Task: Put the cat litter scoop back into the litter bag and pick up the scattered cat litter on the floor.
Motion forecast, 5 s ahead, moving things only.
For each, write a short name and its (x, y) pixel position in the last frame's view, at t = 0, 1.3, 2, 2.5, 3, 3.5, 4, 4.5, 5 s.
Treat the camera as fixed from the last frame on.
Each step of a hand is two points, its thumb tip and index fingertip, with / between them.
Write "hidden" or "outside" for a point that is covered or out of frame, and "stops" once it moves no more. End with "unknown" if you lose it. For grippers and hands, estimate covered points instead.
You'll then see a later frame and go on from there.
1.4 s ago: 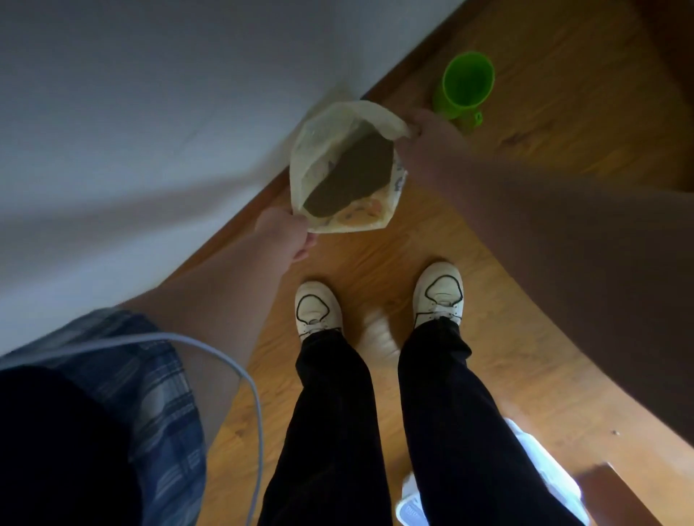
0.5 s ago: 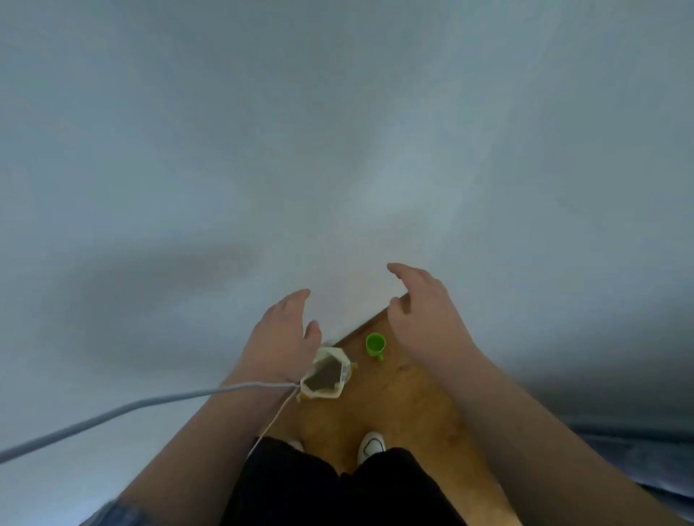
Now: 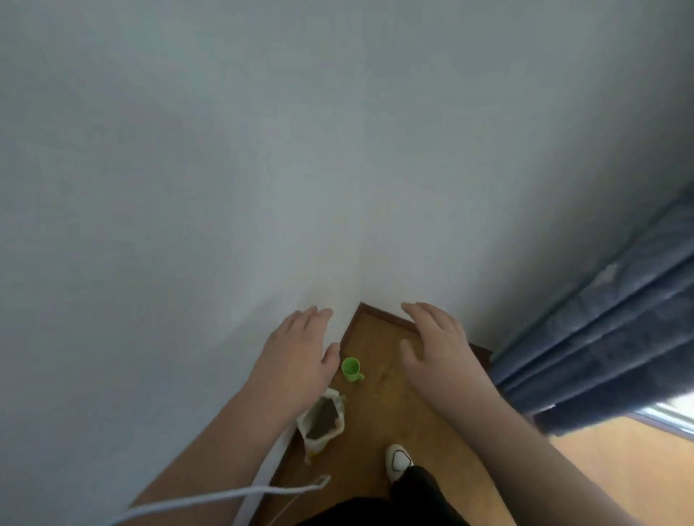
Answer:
white slotted litter scoop: hidden outside outside outside outside (480, 525) (383, 465) (314, 427) (321, 420)
left hand: (336, 334)/(328, 299) outside outside outside outside outside (378, 455)/(379, 455) (307, 430)/(307, 432) (333, 450)/(330, 433)
right hand: (404, 337)/(403, 297) outside outside outside outside outside (396, 468)/(392, 456) (342, 430)/(337, 418) (380, 450)/(379, 431)

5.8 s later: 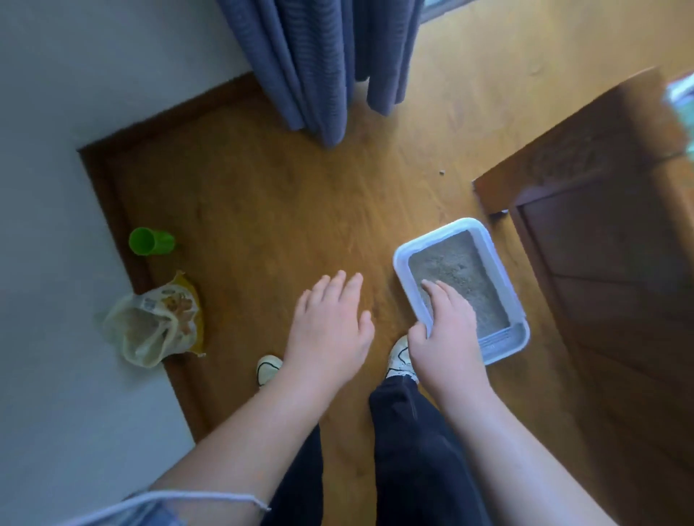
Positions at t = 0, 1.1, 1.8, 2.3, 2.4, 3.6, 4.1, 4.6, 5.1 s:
left hand: (367, 306)/(357, 268) (364, 182)/(372, 168) (396, 136)/(402, 128) (398, 172)/(406, 169) (392, 177)/(394, 179) (365, 159)/(372, 169) (354, 159)/(362, 169) (368, 160)/(377, 172) (394, 166)/(404, 178)
right hand: (424, 324)/(426, 282) (414, 211)/(426, 196) (443, 161)/(437, 148) (431, 196)/(427, 192) (432, 198)/(430, 195) (393, 162)/(391, 160) (392, 156)/(393, 157) (385, 155)/(384, 157) (444, 179)/(442, 172)

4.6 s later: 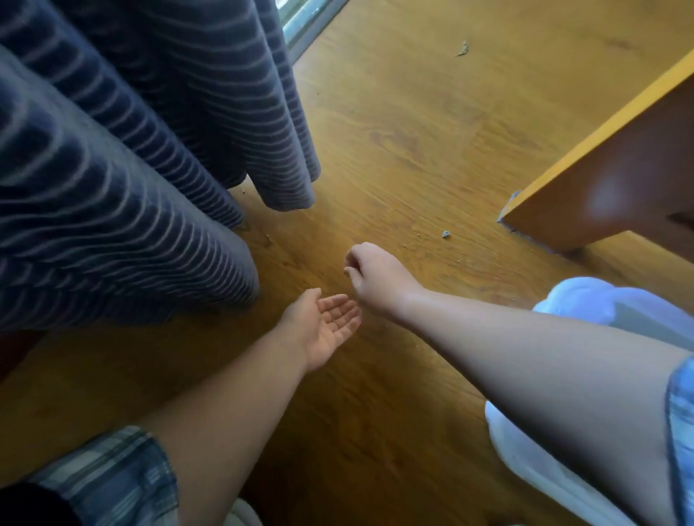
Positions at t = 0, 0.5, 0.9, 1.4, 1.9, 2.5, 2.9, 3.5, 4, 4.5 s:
small gray cat litter bits: (446, 234) (446, 234) (421, 244) (373, 309) (361, 309) (382, 307) (365, 319) (360, 320) (365, 334) (404, 346)
left hand: (324, 290)/(350, 298) (374, 272)/(402, 281) (364, 278)/(393, 286) (360, 281)/(383, 286) (347, 281)/(371, 286) (365, 275)/(391, 283) (350, 290)/(375, 297) (346, 291)/(370, 297) (354, 304)/(379, 312) (394, 312)/(419, 326)
right hand: (348, 266)/(346, 269) (462, 241)/(449, 233) (426, 245)/(421, 246) (423, 234)/(420, 234) (417, 241)/(415, 243) (388, 279)/(378, 282) (408, 243)/(407, 244) (402, 269)/(400, 271) (394, 280)/(394, 281) (473, 272)/(462, 271)

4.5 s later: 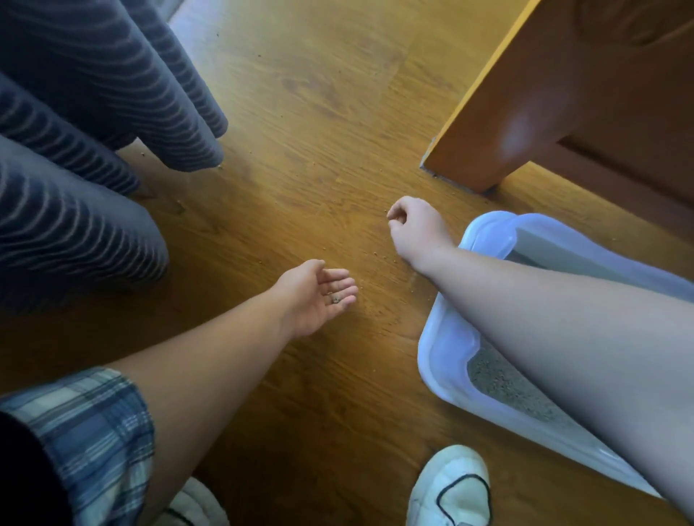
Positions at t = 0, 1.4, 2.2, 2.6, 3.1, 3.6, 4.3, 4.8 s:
small gray cat litter bits: (335, 299) (327, 301) (335, 303) (325, 305) (321, 306) (314, 306) (337, 316) (320, 314)
left hand: (322, 267)/(349, 278) (314, 269)/(341, 278) (323, 272)/(351, 283) (314, 273)/(341, 284) (309, 275)/(337, 284) (302, 276)/(329, 284) (325, 283)/(351, 294) (310, 285)/(334, 293)
right hand: (398, 219)/(387, 219) (375, 229)/(376, 234) (402, 262)/(400, 266) (395, 253)/(400, 262) (387, 251)/(392, 256) (376, 248)/(381, 251) (409, 242)/(394, 249) (381, 250)/(386, 252)

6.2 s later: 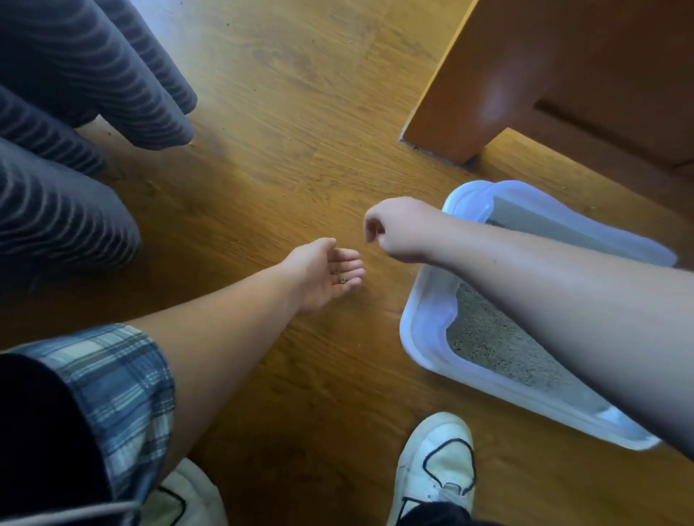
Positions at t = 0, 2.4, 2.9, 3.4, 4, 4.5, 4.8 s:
small gray cat litter bits: (342, 280) (305, 313) (290, 317) (276, 318) (254, 318) (260, 306) (285, 298)
left hand: (331, 245)/(355, 259) (294, 282)/(321, 294) (278, 290)/(306, 299) (265, 292)/(292, 299) (243, 294)/(270, 297) (246, 283)/(275, 286) (269, 271)/(295, 272)
right hand: (386, 233)/(369, 243) (337, 263)/(337, 265) unknown

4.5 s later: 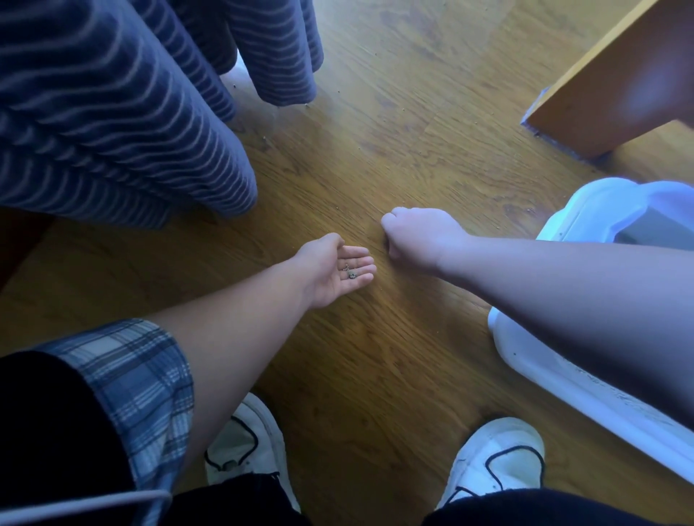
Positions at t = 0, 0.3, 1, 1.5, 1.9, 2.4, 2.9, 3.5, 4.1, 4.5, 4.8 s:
small gray cat litter bits: (351, 273) (376, 270) (438, 179) (420, 189) (407, 194) (400, 196) (394, 197) (386, 197) (390, 195) (390, 184) (363, 195)
left hand: (342, 249)/(367, 257) (366, 241)/(388, 246) (421, 151)/(453, 155) (403, 160)/(434, 167) (389, 168)/(419, 172) (408, 160)/(437, 167) (375, 170)/(405, 176) (367, 171)/(397, 176) (370, 169)/(402, 173) (369, 157)/(401, 162) (343, 170)/(373, 174)
right hand: (391, 233)/(393, 236) (378, 258)/(379, 259) (548, 152)/(545, 138) unknown

